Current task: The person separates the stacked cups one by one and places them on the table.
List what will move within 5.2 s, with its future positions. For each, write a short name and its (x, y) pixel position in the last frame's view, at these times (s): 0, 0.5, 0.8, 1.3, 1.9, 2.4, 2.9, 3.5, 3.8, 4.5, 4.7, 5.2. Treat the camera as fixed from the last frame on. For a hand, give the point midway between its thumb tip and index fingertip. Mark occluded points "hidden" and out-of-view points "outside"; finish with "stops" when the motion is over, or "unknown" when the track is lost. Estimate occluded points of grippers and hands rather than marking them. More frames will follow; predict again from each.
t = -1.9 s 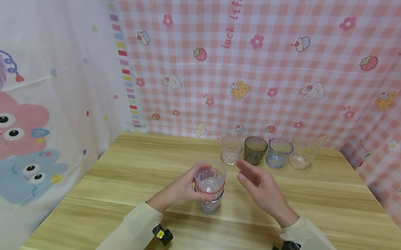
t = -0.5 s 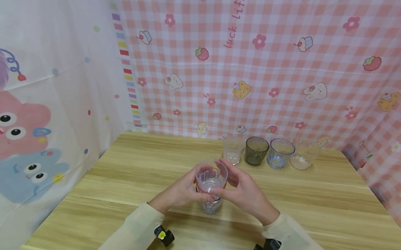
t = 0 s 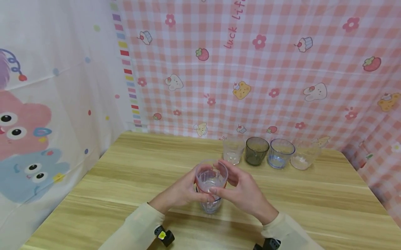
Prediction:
clear plastic cup: (211, 179) (212, 178) (213, 175) (215, 170) (222, 166) (237, 168) (249, 167) (266, 168) (274, 170) (293, 172) (298, 173) (305, 173)
right hand: (213, 172) (214, 170) (214, 167) (217, 160) (225, 157) (237, 158) (250, 158) (265, 160) (273, 161) (290, 164) (295, 165) (300, 167)

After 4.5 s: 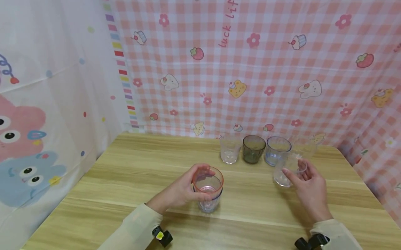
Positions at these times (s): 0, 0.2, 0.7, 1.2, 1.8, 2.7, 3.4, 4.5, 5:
clear plastic cup: (289, 169) (294, 170) (301, 170) (309, 171) stops
right hand: (287, 161) (291, 162) (296, 164) (306, 163) (314, 162) (317, 160) (295, 158) (236, 166) (222, 172)

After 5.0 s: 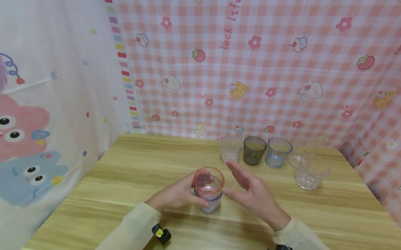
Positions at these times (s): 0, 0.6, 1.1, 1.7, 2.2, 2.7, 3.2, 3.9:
right hand: (223, 173) (215, 176) (211, 177) (209, 178) (210, 178) (210, 177) (211, 172) unknown

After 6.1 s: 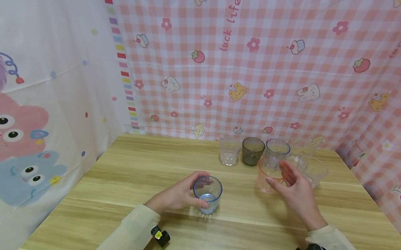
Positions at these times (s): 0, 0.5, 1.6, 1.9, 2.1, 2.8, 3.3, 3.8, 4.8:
pink translucent cup: (271, 174) (276, 177) (279, 175) (279, 173) (279, 172) (279, 172) (280, 172) (280, 172) hidden
blue translucent cup: (207, 194) (207, 195) (208, 195) (208, 194) (208, 194) (208, 194) (221, 191) (237, 185) (252, 173)
left hand: (209, 186) (209, 186) (209, 186) (209, 185) (209, 185) (209, 185) (220, 182) (235, 176) (249, 164)
right hand: (271, 166) (275, 167) (281, 167) stops

